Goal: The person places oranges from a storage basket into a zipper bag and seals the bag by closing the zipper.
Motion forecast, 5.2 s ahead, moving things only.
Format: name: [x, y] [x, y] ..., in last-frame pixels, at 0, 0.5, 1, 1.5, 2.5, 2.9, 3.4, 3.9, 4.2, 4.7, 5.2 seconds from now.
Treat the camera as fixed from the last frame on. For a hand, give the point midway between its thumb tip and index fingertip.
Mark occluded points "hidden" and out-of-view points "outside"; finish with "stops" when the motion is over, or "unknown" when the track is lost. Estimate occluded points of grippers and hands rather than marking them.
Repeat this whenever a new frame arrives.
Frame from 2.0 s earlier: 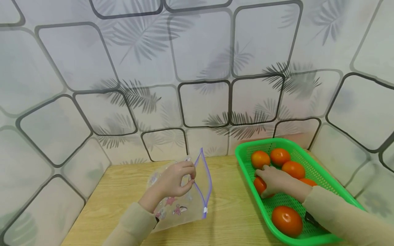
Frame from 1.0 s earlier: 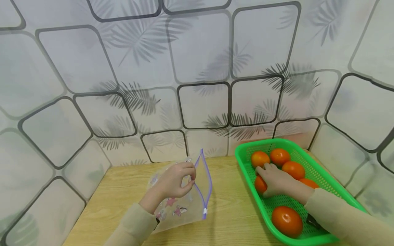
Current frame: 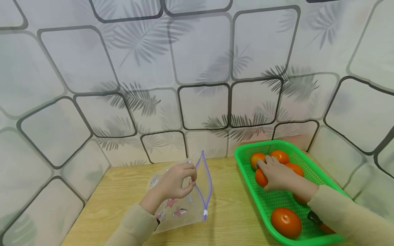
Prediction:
orange: [263, 178] [264, 178] [259, 174] [255, 172] [242, 173] [237, 172] [231, 174] [225, 176] [222, 176] [217, 178] [213, 182]
right hand: [263, 179] [261, 175] [256, 175] [252, 172] [238, 171] [231, 171] [224, 172] [217, 173] [214, 174] [209, 177] [207, 180]

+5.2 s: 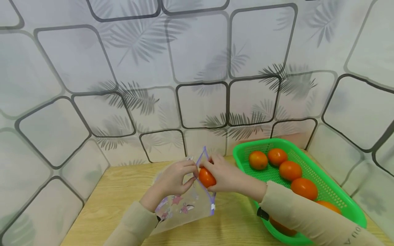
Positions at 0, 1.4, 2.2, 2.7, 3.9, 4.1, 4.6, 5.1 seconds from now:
orange: [207, 177] [173, 197] stops
right hand: [205, 179] [208, 179] [216, 179] [224, 174] [240, 162] [241, 161] [243, 160] [246, 158]

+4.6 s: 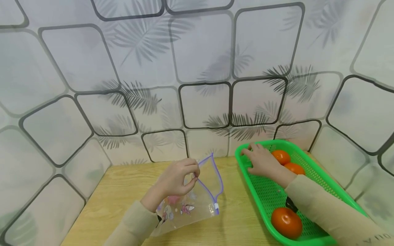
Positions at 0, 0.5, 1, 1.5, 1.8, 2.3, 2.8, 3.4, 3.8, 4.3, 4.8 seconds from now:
orange: [261, 162] [261, 162] [259, 161] [260, 160] [260, 160] [260, 160] [260, 160] [257, 160] [256, 161] [253, 162] [248, 163]
right hand: [245, 161] [249, 160] [252, 161] [254, 160] [254, 161] [254, 161] [255, 161] [253, 161] [251, 162] [249, 162] [244, 164]

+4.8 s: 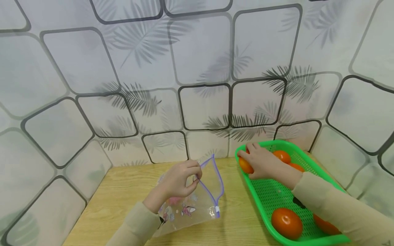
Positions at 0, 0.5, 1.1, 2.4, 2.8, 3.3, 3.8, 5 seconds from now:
orange: [247, 164] [242, 166] [235, 168] [220, 176] [218, 177] [216, 182] [184, 202] [184, 202]
right hand: [244, 165] [239, 166] [232, 169] [216, 179] [216, 179] [214, 181] [216, 181] [233, 173]

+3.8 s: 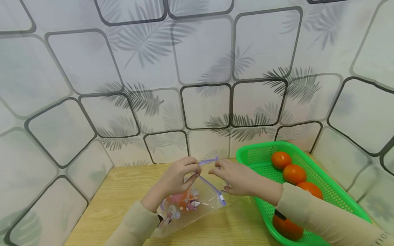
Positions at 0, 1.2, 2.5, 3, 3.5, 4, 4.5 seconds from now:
right hand: [217, 180] [233, 173] [255, 165] [263, 165] [268, 165] [273, 161] [275, 160]

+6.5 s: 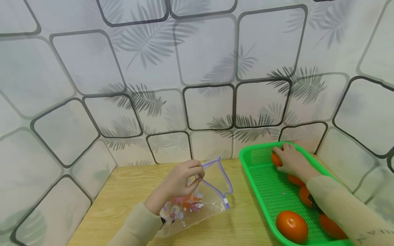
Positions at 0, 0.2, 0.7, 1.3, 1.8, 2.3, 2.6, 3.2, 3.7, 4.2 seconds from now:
orange: [280, 159] [279, 158] [277, 160] [271, 162] [266, 164] [260, 166] [255, 168] [247, 170] [240, 171] [232, 173]
right hand: [273, 159] [273, 160] [270, 160] [265, 163] [260, 165] [255, 167] [250, 168] [242, 171] [235, 174] [228, 176]

